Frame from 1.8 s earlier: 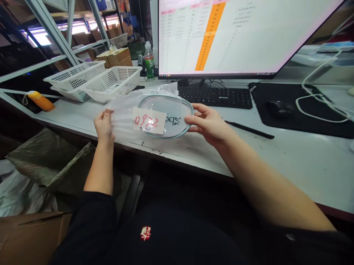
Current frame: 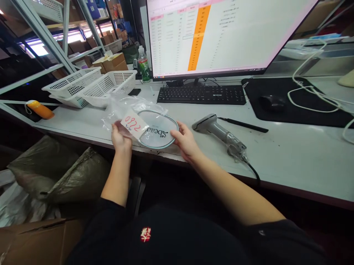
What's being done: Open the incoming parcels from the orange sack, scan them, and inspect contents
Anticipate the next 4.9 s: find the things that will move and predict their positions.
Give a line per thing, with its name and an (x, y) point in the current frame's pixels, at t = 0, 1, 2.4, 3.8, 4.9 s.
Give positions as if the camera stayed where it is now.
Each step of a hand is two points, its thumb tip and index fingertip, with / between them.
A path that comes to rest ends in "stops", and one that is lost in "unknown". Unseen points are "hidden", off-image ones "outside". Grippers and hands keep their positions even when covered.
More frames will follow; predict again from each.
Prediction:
oval light-blue Sbeauty zip case: (155, 130) (162, 128) (153, 129) (151, 134) (153, 122)
left hand: (111, 123)/(118, 119) (69, 130)/(71, 127) (148, 137)/(147, 130) (153, 142)/(152, 127) (266, 230)/(278, 236)
right hand: (167, 130)/(169, 122) (175, 130)/(178, 122) (173, 132)/(172, 126) (170, 118)/(168, 118) (162, 127)/(164, 132)

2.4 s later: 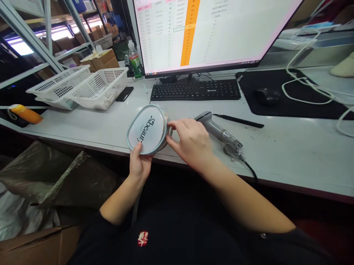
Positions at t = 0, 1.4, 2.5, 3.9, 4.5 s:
oval light-blue Sbeauty zip case: (148, 130) (145, 135) (148, 123) stops
left hand: (142, 140)/(141, 131) (148, 144)/(146, 128) (268, 239)/(281, 247) (130, 173)/(129, 175) (128, 124)/(129, 129)
right hand: (168, 133)/(167, 127) (164, 118)/(163, 118) (157, 127)/(160, 133) (162, 135)/(165, 136) (164, 132)/(162, 131)

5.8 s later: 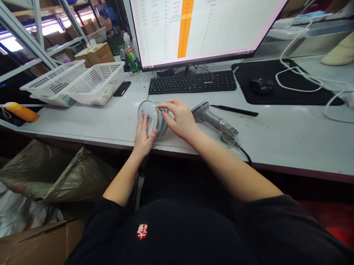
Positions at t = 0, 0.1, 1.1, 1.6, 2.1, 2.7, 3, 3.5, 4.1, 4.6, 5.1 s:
oval light-blue Sbeauty zip case: (152, 119) (152, 118) (149, 114) (146, 117) (147, 117) (145, 124) (147, 126) (147, 129) (149, 126) (149, 124) (140, 123)
beige adhesive bra: hidden hidden (152, 113) (148, 114) (149, 114) (146, 120) (145, 123) (146, 127) (151, 121) stops
left hand: (157, 130)/(147, 113) (156, 130)/(149, 115) (144, 127)/(143, 126) (131, 126)/(130, 136) (124, 131)/(126, 132) (118, 121)/(115, 127) (139, 122)/(145, 125) (136, 130)/(141, 133) (146, 112)/(146, 115) (136, 107)/(141, 116) (133, 110)/(134, 114)
right hand: (163, 112)/(157, 108) (165, 111)/(157, 105) (158, 120)/(152, 112) (156, 123)/(150, 118) (156, 125)/(149, 117) (154, 131)/(153, 129) (154, 132)/(151, 129) (153, 134)/(155, 112) (157, 124)/(152, 111) (165, 118)/(164, 107) (198, 102)/(204, 82)

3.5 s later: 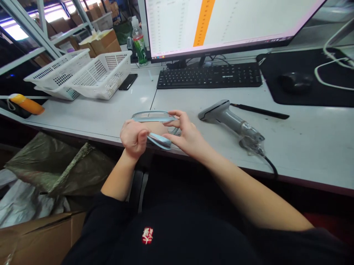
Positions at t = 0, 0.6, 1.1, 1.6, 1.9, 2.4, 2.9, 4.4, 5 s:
oval light-blue Sbeauty zip case: (155, 129) (157, 125) (157, 123) (146, 121) (152, 122) (157, 128) (142, 106) hidden (140, 113)
beige adhesive bra: (155, 128) (161, 121) (164, 117) (161, 119) (166, 117) (224, 78) (193, 98) (100, 124) (88, 116)
small white printed packet: hidden hidden hidden hidden hidden hidden hidden (95, 122) (34, 39)
left hand: (144, 132)/(149, 135) (155, 111)/(154, 114) (145, 104)/(149, 114) (140, 108)/(141, 112) (146, 108)/(149, 110) (159, 98)/(155, 111) (142, 76)/(140, 92) (85, 114)/(89, 117) (74, 123)/(75, 118)
right hand: (162, 135)/(165, 110) (166, 124)/(162, 110) (177, 118)/(177, 105) (225, 101)/(236, 75) (177, 123)/(173, 118) (230, 94)/(224, 83) (208, 100)/(206, 100) (98, 124)/(93, 127) (35, 40)/(29, 34)

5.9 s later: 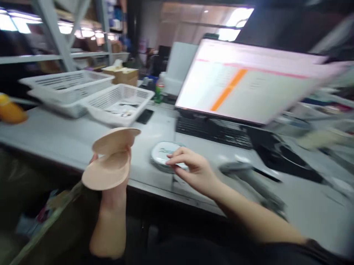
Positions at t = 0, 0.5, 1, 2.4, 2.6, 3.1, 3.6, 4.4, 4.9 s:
beige adhesive bra: (111, 158) (265, 213) (272, 232) (272, 221) (277, 223) (276, 222) (262, 216) (261, 213) (271, 219)
left hand: (97, 150)/(109, 140) (220, 178)/(232, 181) (248, 209)/(247, 204) (245, 215)/(251, 206) (246, 218)/(257, 211) (249, 221)/(257, 214) (241, 215)/(250, 210) (237, 212)/(239, 199) (247, 219)/(244, 198)
right hand: (173, 163)/(167, 164) (316, 225)/(324, 201) (325, 217)/(290, 194) (343, 225)/(347, 204) (353, 234)/outside (341, 228)/outside (316, 203)/(309, 188) (306, 203)/(319, 190) (326, 227)/outside

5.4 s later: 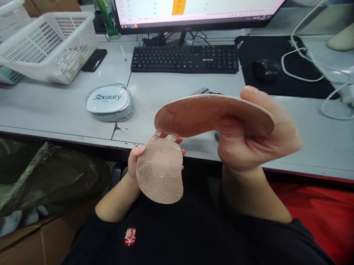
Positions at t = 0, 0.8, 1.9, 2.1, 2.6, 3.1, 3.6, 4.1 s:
beige adhesive bra: (166, 137) (167, 137) (178, 150) (180, 152) (181, 149) (179, 147) (180, 148) (178, 150)
left hand: (147, 144)/(165, 126) (147, 144)/(173, 139) (172, 153)/(182, 152) (179, 154)/(177, 154) (180, 159)/(171, 157) (179, 156)/(171, 154) (179, 158)/(164, 159) (176, 154)/(174, 148)
right hand: (220, 125)/(247, 91) (219, 102)/(212, 96) (229, 114)/(235, 89) (234, 109)/(232, 87) (222, 100)/(213, 92) (217, 101)/(208, 92) (211, 103)/(203, 96) (221, 105)/(213, 93)

